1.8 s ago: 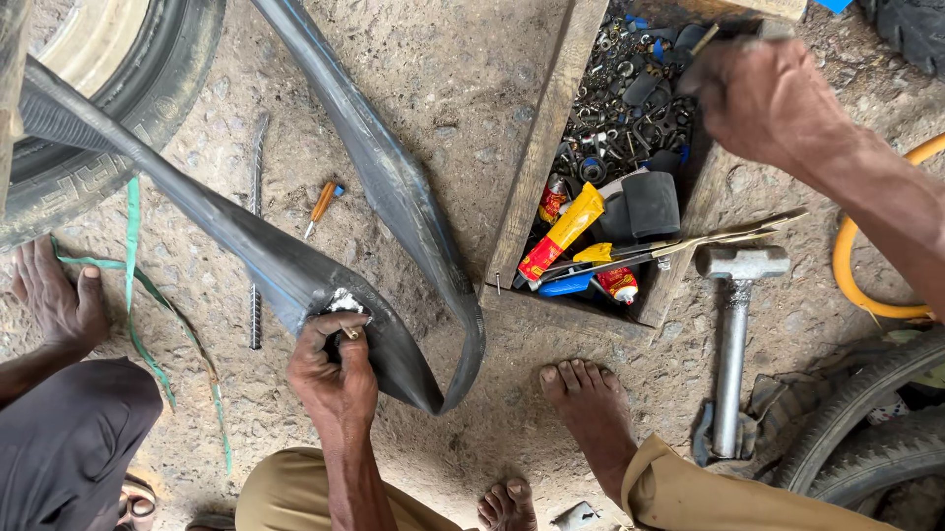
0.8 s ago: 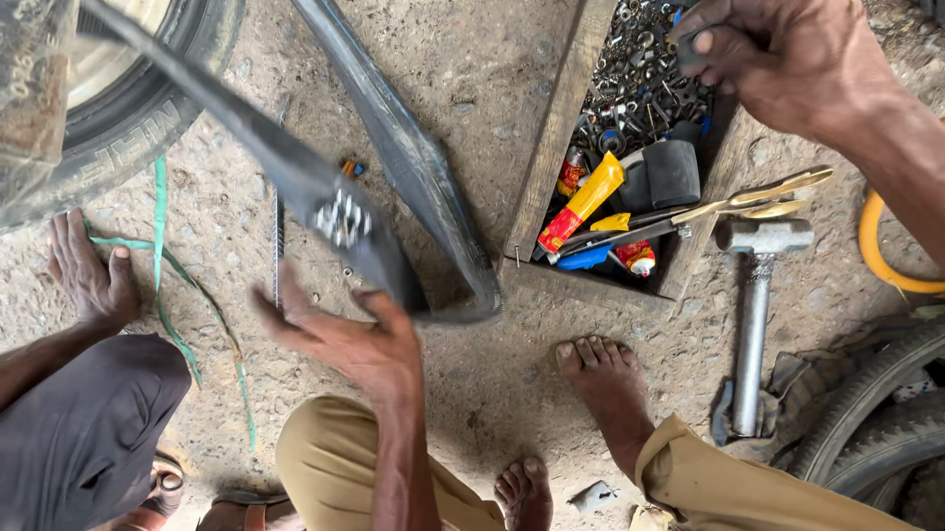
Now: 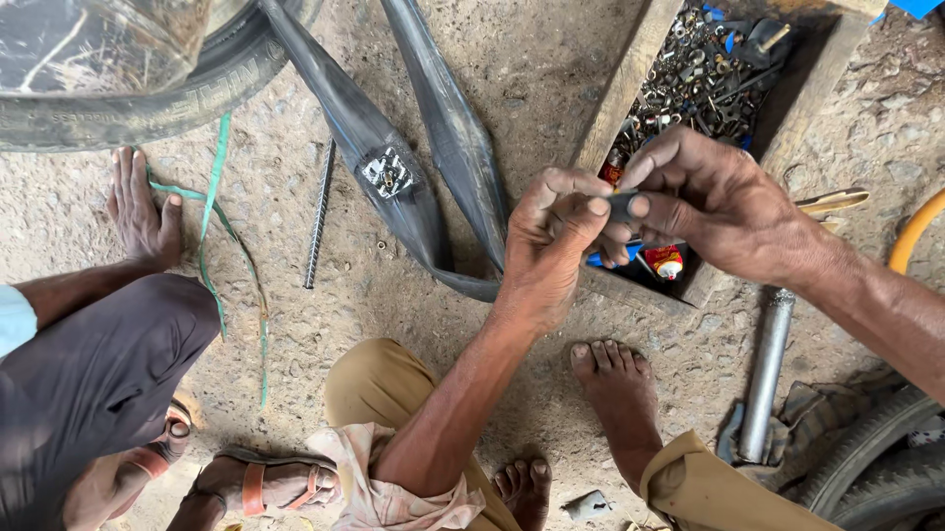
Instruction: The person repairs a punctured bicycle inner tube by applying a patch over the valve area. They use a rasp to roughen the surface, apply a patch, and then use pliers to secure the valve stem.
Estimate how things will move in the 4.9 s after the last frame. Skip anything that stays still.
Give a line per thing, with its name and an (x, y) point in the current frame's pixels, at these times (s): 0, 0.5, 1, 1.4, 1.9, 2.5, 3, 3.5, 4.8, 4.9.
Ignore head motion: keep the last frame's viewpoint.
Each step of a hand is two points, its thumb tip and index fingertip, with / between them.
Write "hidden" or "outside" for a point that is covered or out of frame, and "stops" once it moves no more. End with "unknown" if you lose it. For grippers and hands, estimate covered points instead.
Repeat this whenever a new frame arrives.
small dark rubber patch: (623, 208) (620, 207) (618, 206) (616, 205) (596, 198) (585, 219) (584, 226) (618, 222) (597, 266) (600, 264)
brass-handled scissors: (809, 205) (809, 205) (809, 205) (809, 205) (809, 205) (706, 223) (761, 259) (754, 265) (691, 275) (694, 272)
left hand: (603, 203)/(605, 195) (609, 220)/(602, 186) (590, 211)/(582, 179) (610, 220)/(606, 208) (600, 216)/(594, 200) (579, 217)/(579, 205) (582, 228)/(583, 212) (615, 225)/(617, 208) (632, 265)/(626, 246) (635, 264)/(628, 246)

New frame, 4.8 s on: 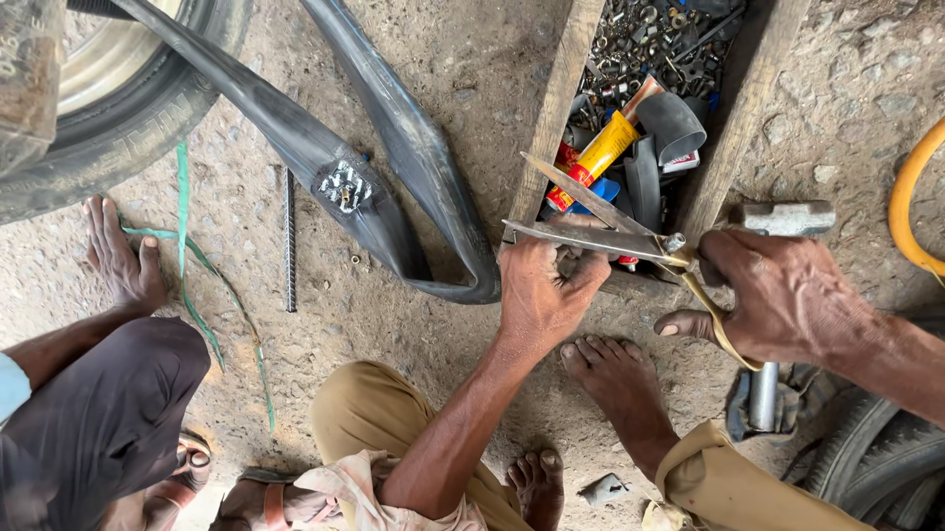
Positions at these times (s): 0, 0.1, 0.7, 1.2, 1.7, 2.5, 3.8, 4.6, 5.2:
black rubber inner tube: (338, 178) (338, 178) (338, 178) (338, 178) (335, 181) (369, 231) (357, 249) (353, 238) (358, 237)
small dark rubber patch: (569, 257) (571, 255) (577, 228) (566, 227) (532, 164) (411, 226) (397, 253) (390, 249) (375, 265)
brass-handled scissors: (672, 252) (675, 249) (754, 99) (721, 95) stops
left hand: (605, 252)/(596, 232) (607, 250)/(599, 232) (577, 234)/(580, 184) (500, 213)/(491, 170) (360, 214)/(339, 200) (382, 259)/(354, 220) (384, 264)/(381, 255) (384, 269)/(374, 271) (373, 275)/(376, 246)
right hand: (671, 334)/(720, 270) (674, 338)/(728, 279) (799, 179)/(836, 130) (630, 223)/(587, 217) (552, 175)/(537, 168) (422, 231)/(413, 220) (415, 255)/(405, 241) (415, 246)/(424, 239) (468, 208)/(440, 160)

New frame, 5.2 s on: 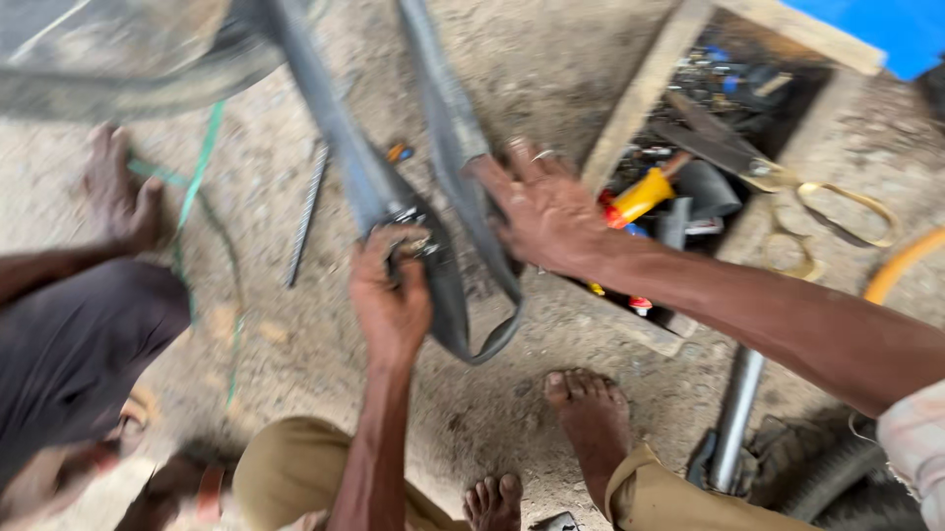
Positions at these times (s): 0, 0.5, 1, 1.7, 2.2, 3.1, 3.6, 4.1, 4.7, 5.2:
black rubber inner tube: (402, 221) (397, 218) (402, 219) (404, 209) (398, 212) (405, 211) (401, 211) (398, 212) (399, 205) (405, 197)
small dark rubber patch: (411, 251) (386, 256) (391, 263) (390, 255) (386, 258) (391, 254) (387, 255) (386, 257) (388, 252) (396, 245)
brass-handled scissors: (762, 171) (680, 203) (673, 276) stops
right hand: (505, 218)/(492, 169) (676, 193)/(650, 146) (743, 116)/(704, 115) (737, 252)/(655, 223) (559, 411)/(550, 389) (563, 407)/(553, 385) (566, 410)/(553, 385) (562, 406)/(553, 384) (569, 385)/(557, 362) (597, 414)/(574, 401)

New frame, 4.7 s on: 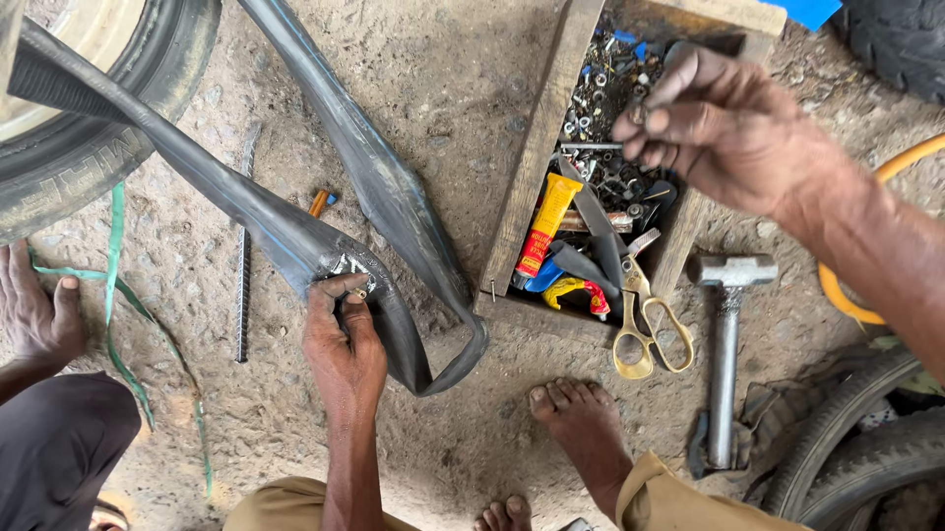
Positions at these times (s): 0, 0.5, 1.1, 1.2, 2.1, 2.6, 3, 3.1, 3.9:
yellow and red glue tube: (546, 224) (546, 224) (546, 224) (546, 224) (546, 224) (578, 151) (623, 125) (624, 123) (641, 96)
curved dark rubber scrap: hidden hidden hidden hidden (675, 133) (703, 85) stops
blue plastic piece: (545, 276) (545, 276) (545, 276) (545, 276) (646, 78) (617, 101) hidden hidden hidden
right hand: (559, 391)/(543, 369) (584, 431)/(559, 421) (561, 377)/(548, 357) (554, 408)/(543, 388) (566, 407)/(552, 390) (576, 367)/(563, 346) (676, 115)/(646, 95) (695, 104)/(654, 92) (639, 187)/(626, 145)

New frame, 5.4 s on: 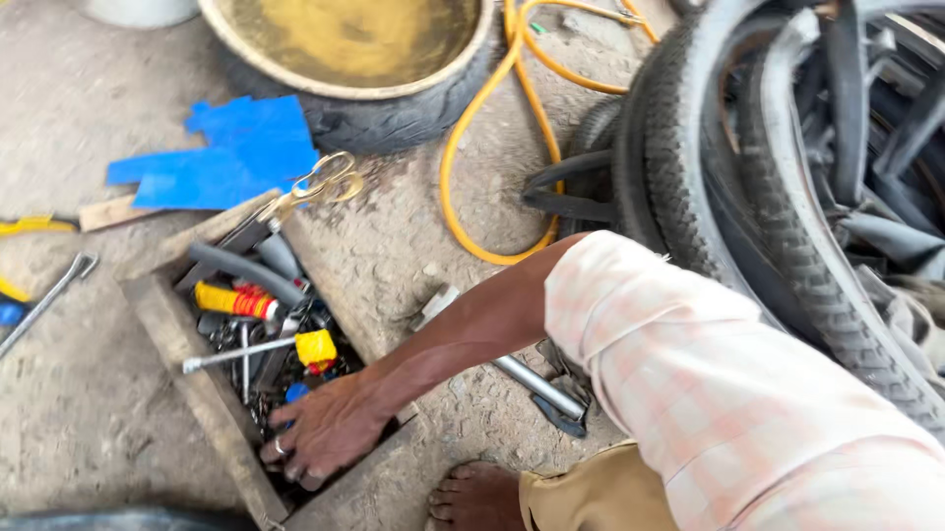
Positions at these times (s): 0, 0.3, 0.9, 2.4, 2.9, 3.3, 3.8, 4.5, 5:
black rubber inner tube: (133, 522) (146, 490) outside outside outside outside outside outside outside
crumpled yellow and red tube: (314, 348) (314, 348) (314, 348) (325, 297) hidden hidden hidden hidden (302, 290)
left hand: (217, 423)/(199, 408) (206, 454)/(193, 436) outside outside outside outside outside/(170, 526) outside outside
right hand: outside/(439, 509) (452, 491)/(454, 481) (483, 470)/(463, 463) (487, 470)/(468, 471) (484, 467)/(466, 463) (477, 469)/(467, 462) (476, 470)/(463, 462) (474, 471)/(458, 463) (471, 475)/(457, 460)

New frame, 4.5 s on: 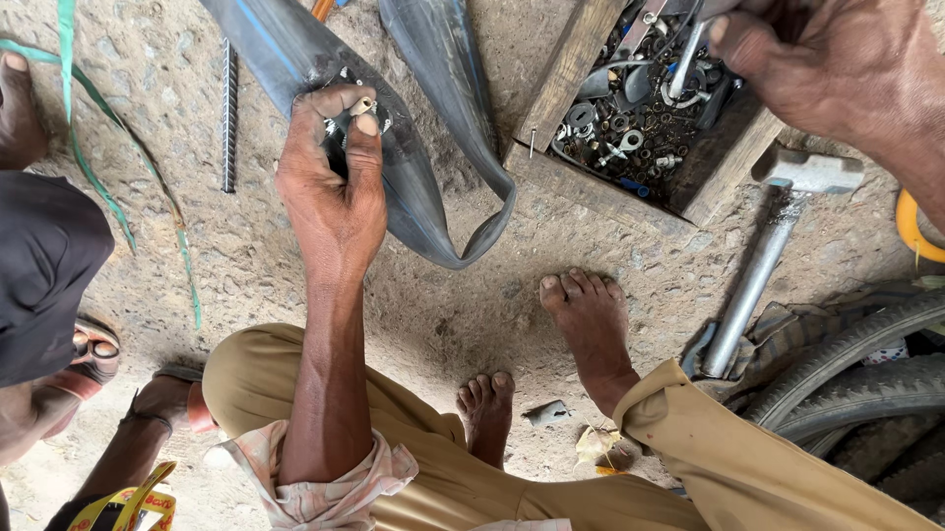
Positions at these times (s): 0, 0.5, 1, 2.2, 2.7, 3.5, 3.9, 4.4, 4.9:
crumpled yellow and red tube: hidden outside outside outside outside (784, 23) (632, 116) stops
steel engine valve: hidden hidden hidden hidden hidden outside (661, 46) (615, 189) hidden

